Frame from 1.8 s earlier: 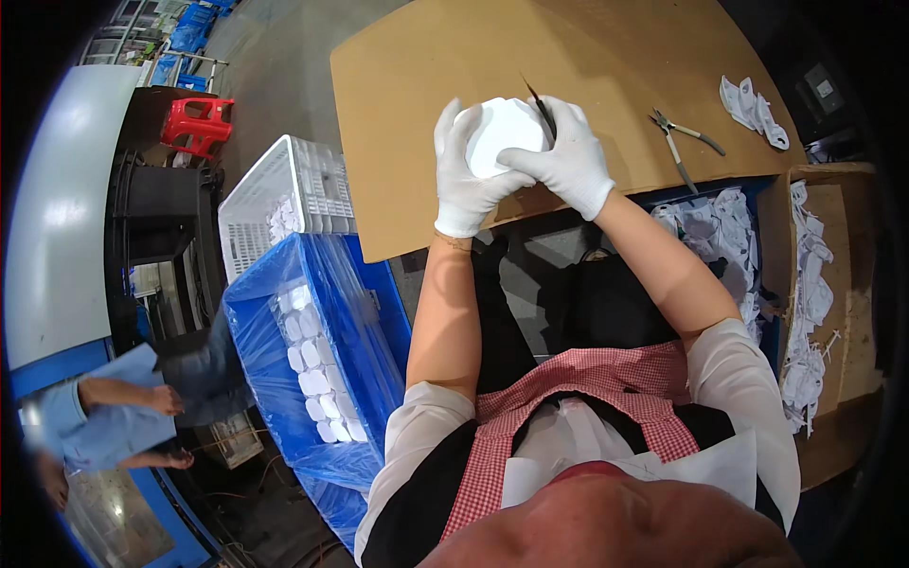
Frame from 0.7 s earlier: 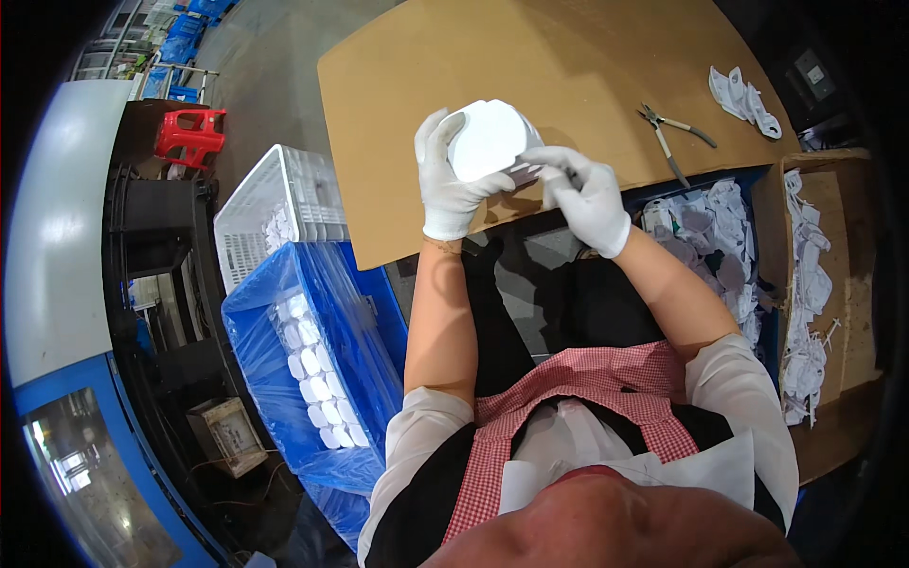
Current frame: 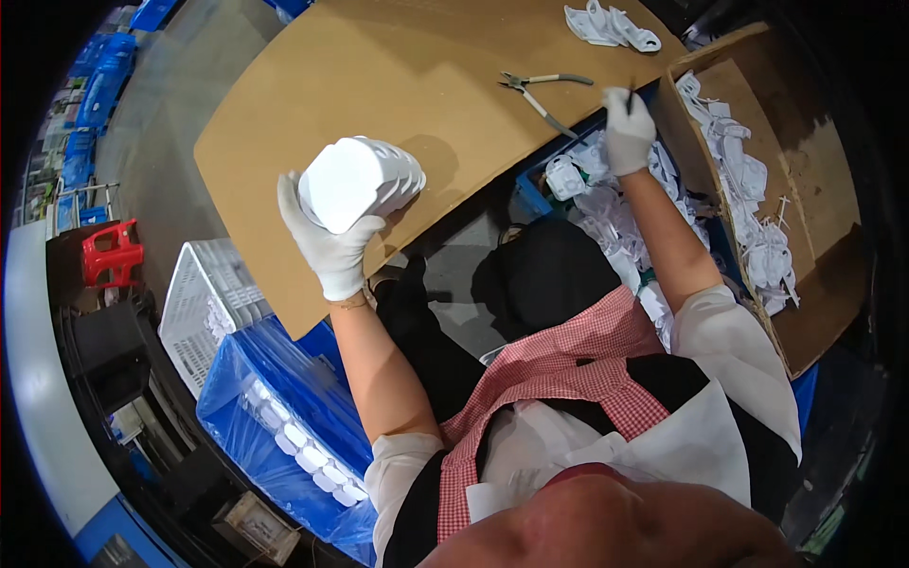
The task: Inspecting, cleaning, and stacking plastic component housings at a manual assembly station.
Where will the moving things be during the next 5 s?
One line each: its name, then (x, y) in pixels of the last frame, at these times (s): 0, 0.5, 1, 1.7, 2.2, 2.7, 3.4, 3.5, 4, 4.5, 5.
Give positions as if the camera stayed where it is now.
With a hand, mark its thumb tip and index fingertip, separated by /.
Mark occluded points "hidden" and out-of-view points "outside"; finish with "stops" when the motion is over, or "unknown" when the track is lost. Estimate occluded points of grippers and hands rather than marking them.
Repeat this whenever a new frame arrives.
black trimming knife: (629, 101) hidden hidden hidden hidden hidden (610, 169) (642, 183) (701, 200) (605, 186) (602, 178)
long stick with wrapped tip: hidden hidden hidden hidden hidden hidden (582, 158) (596, 166) (571, 167) (482, 184) (477, 162)
left hand: (393, 223)/(292, 177) (386, 237)/(280, 192) (386, 233)/(284, 185) (389, 230)/(292, 185) (386, 227)/(293, 182) (386, 229)/(293, 183) (405, 226)/(295, 183) (404, 220)/(290, 185) (399, 215)/(289, 185) (395, 213)/(305, 176) (389, 210)/(306, 177)
right hand: (608, 95)/(607, 96) (570, 156)/(566, 147) (550, 128)/(547, 121) (568, 150)/(571, 154) (560, 153)/(566, 149) (570, 159)/(573, 155) (615, 177)/(611, 163) (639, 186)/(634, 169) (664, 191)/(653, 181) (578, 190)/(567, 187) (571, 183)/(561, 179)

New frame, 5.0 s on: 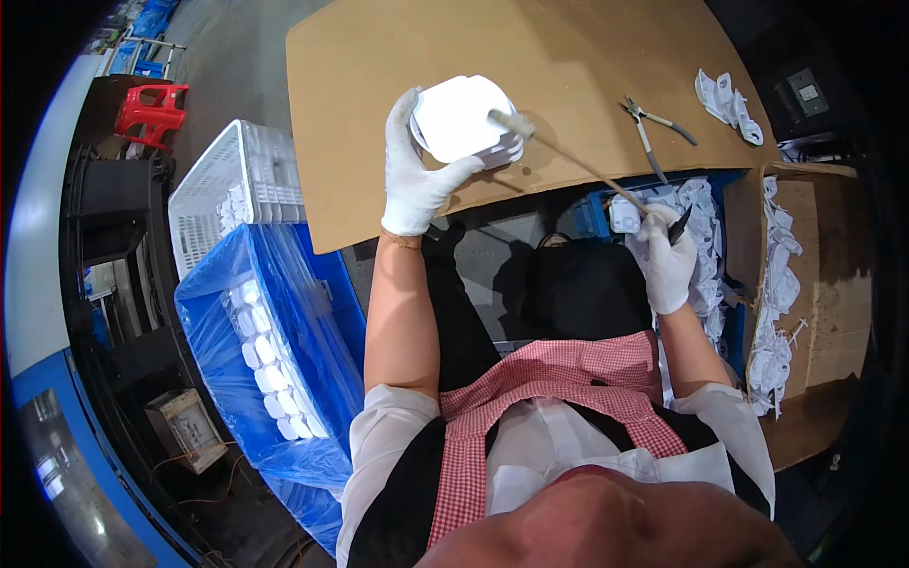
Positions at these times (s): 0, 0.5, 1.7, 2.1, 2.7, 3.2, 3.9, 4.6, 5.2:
black trimming knife: (677, 227) (650, 206) (695, 225) (732, 261) (712, 245) (686, 188) (677, 183) hidden hidden
long stick with wrapped tip: (575, 160) (531, 143) (602, 141) (660, 176) (673, 204) (645, 178) hidden hidden hidden
white plastic housing with ring tab: (625, 214) (625, 214) (625, 214) (625, 214) (625, 214) (625, 214) (625, 214) (625, 214) (603, 219)
left hand: (484, 164)/(413, 96) (480, 162)/(414, 96) (480, 166)/(410, 99) (443, 169)/(365, 100) (333, 150)/(331, 142) (344, 145)/(343, 131) (348, 142)/(351, 126) (341, 142)/(354, 125) (334, 146)/(340, 132)
right hand: (650, 219)/(642, 212) (624, 191)/(620, 184) (670, 210)/(661, 204) (715, 244)/(699, 243) (700, 234)/(699, 239) (668, 177)/(665, 181) (656, 170)/(651, 174) (654, 231)/(659, 234) (599, 219)/(615, 216)

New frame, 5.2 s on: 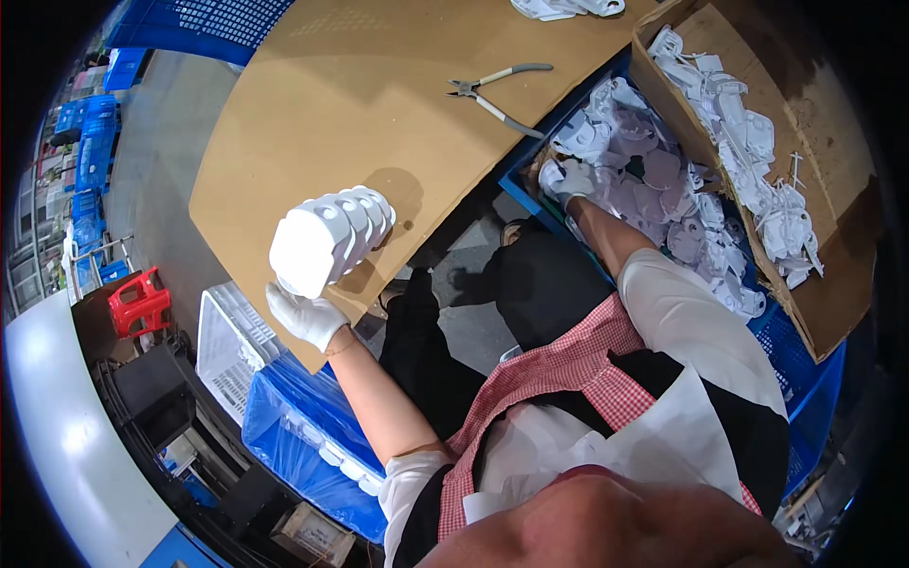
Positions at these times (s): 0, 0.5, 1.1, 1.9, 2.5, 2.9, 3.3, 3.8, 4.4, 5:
black trimming knife: hidden hidden (533, 272) (439, 425) (435, 405) (437, 391) (464, 376) (467, 383) (408, 270) (579, 125)
white plastic housing with ring tab: (554, 179) (560, 194) (518, 416) (371, 479) (380, 440) (375, 432) (396, 415) (405, 400) (301, 360) (305, 248)
left hand: (270, 291)/(271, 272) (281, 338)/(281, 315) (544, 434)/(475, 284) (481, 448)/(349, 399) (475, 395)/(351, 388) (473, 389)/(344, 385) (487, 373)/(367, 376) (494, 384)/(378, 366) (376, 339)/(259, 315) (325, 266)/(265, 239)
right hand: (555, 178)/(569, 165) (575, 177)/(580, 171) (531, 333)/(522, 312) (471, 423)/(430, 419) (476, 406)/(433, 401) (477, 392)/(437, 385) (452, 390)/(426, 376) (452, 387)/(453, 387) (379, 296)/(356, 259) (544, 143)/(538, 125)

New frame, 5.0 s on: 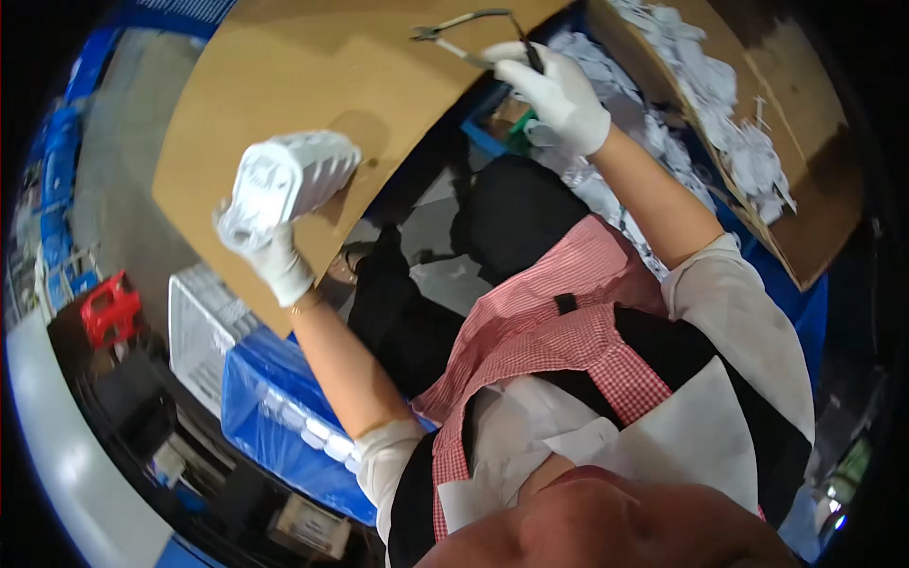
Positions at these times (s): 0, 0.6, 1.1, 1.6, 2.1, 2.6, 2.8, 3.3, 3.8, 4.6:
black trimming knife: (531, 54) hidden hidden (545, 248) (480, 284) (422, 315) (416, 319) (402, 304) (407, 305) (417, 312)
white plastic housing with ring tab: hidden (586, 191) (603, 159) (449, 301) (400, 320) (384, 309) (380, 310) (375, 306) (370, 305) (359, 308)
left hand: (286, 212)/(224, 199) (285, 292)/(234, 293) (355, 333)/(284, 297) (376, 391)/(420, 240) (398, 373)/(364, 254) (480, 319)/(323, 293) (473, 326)/(325, 292) (433, 293)/(323, 306) (463, 333)/(311, 285) (463, 329)/(307, 323)
right hand: (498, 71)/(491, 59) (586, 201)/(603, 177) (606, 157)/(604, 161) (490, 291)/(486, 280) (458, 264)/(419, 243) (463, 313)/(406, 293) (459, 311)/(401, 298) (452, 299)/(397, 291) (452, 298)/(400, 290) (449, 307)/(405, 298)

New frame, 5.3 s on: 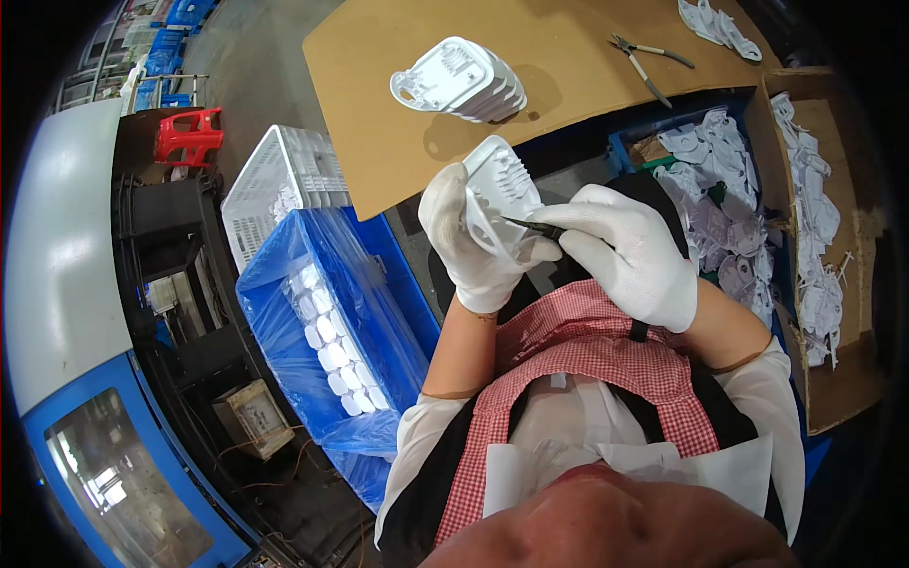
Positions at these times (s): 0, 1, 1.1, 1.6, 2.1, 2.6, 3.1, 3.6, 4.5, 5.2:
black trimming knife: (545, 230) (554, 221) (557, 199) (546, 209) (564, 160) (520, 40) (510, 43) (508, 33) (486, 89) (582, 45)
white plastic housing with ring tab: (498, 196) (494, 197) (494, 200) (465, 200) (533, 167) (459, 56) (454, 71) stops
left hand: (569, 258)/(447, 187) (562, 263)/(437, 186) (537, 241)/(441, 163) (431, 236)/(408, 165) (554, 191)/(496, 110) (487, 111)/(394, 67) (494, 104)/(398, 61) (491, 97)/(390, 60) (493, 95)/(401, 61) (494, 112)/(397, 60)
right hand: (575, 239)/(545, 217) (585, 220)/(565, 213) (578, 227)/(569, 234) (557, 207)/(574, 238) (526, 175)/(524, 159) (494, 24)/(480, 33) (482, 33)/(471, 43) (488, 43)/(489, 32) (502, 93)/(453, 76) (575, 53)/(580, 33)

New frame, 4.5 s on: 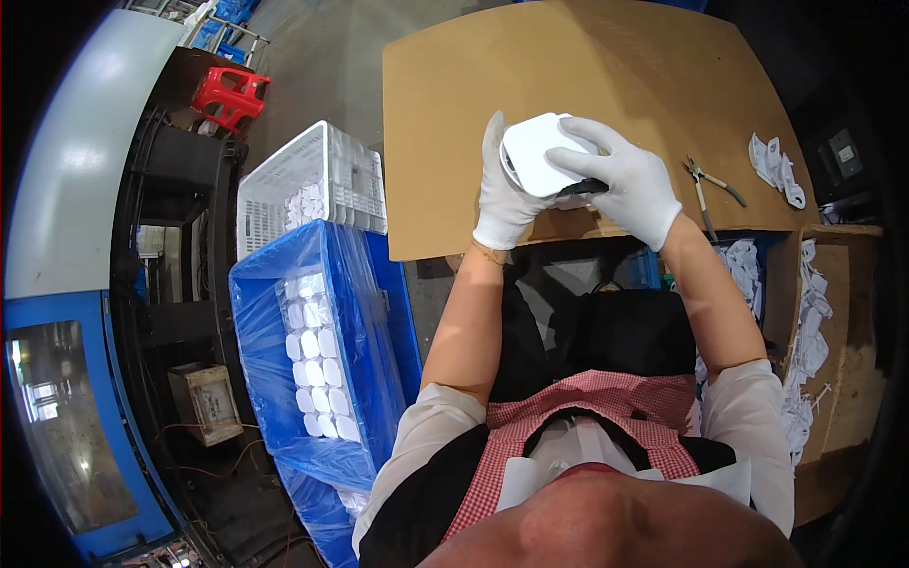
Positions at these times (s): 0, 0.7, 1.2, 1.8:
black trimming knife: (585, 187) (665, 162) (661, 179) (661, 179)
left hand: (579, 189)/(501, 116) (580, 210)/(499, 114) (560, 219)/(500, 136) (481, 159)/(532, 139)
right hand: (587, 189)/(554, 158) (653, 164)/(662, 145) (622, 139)/(598, 127) (600, 128)/(557, 145)

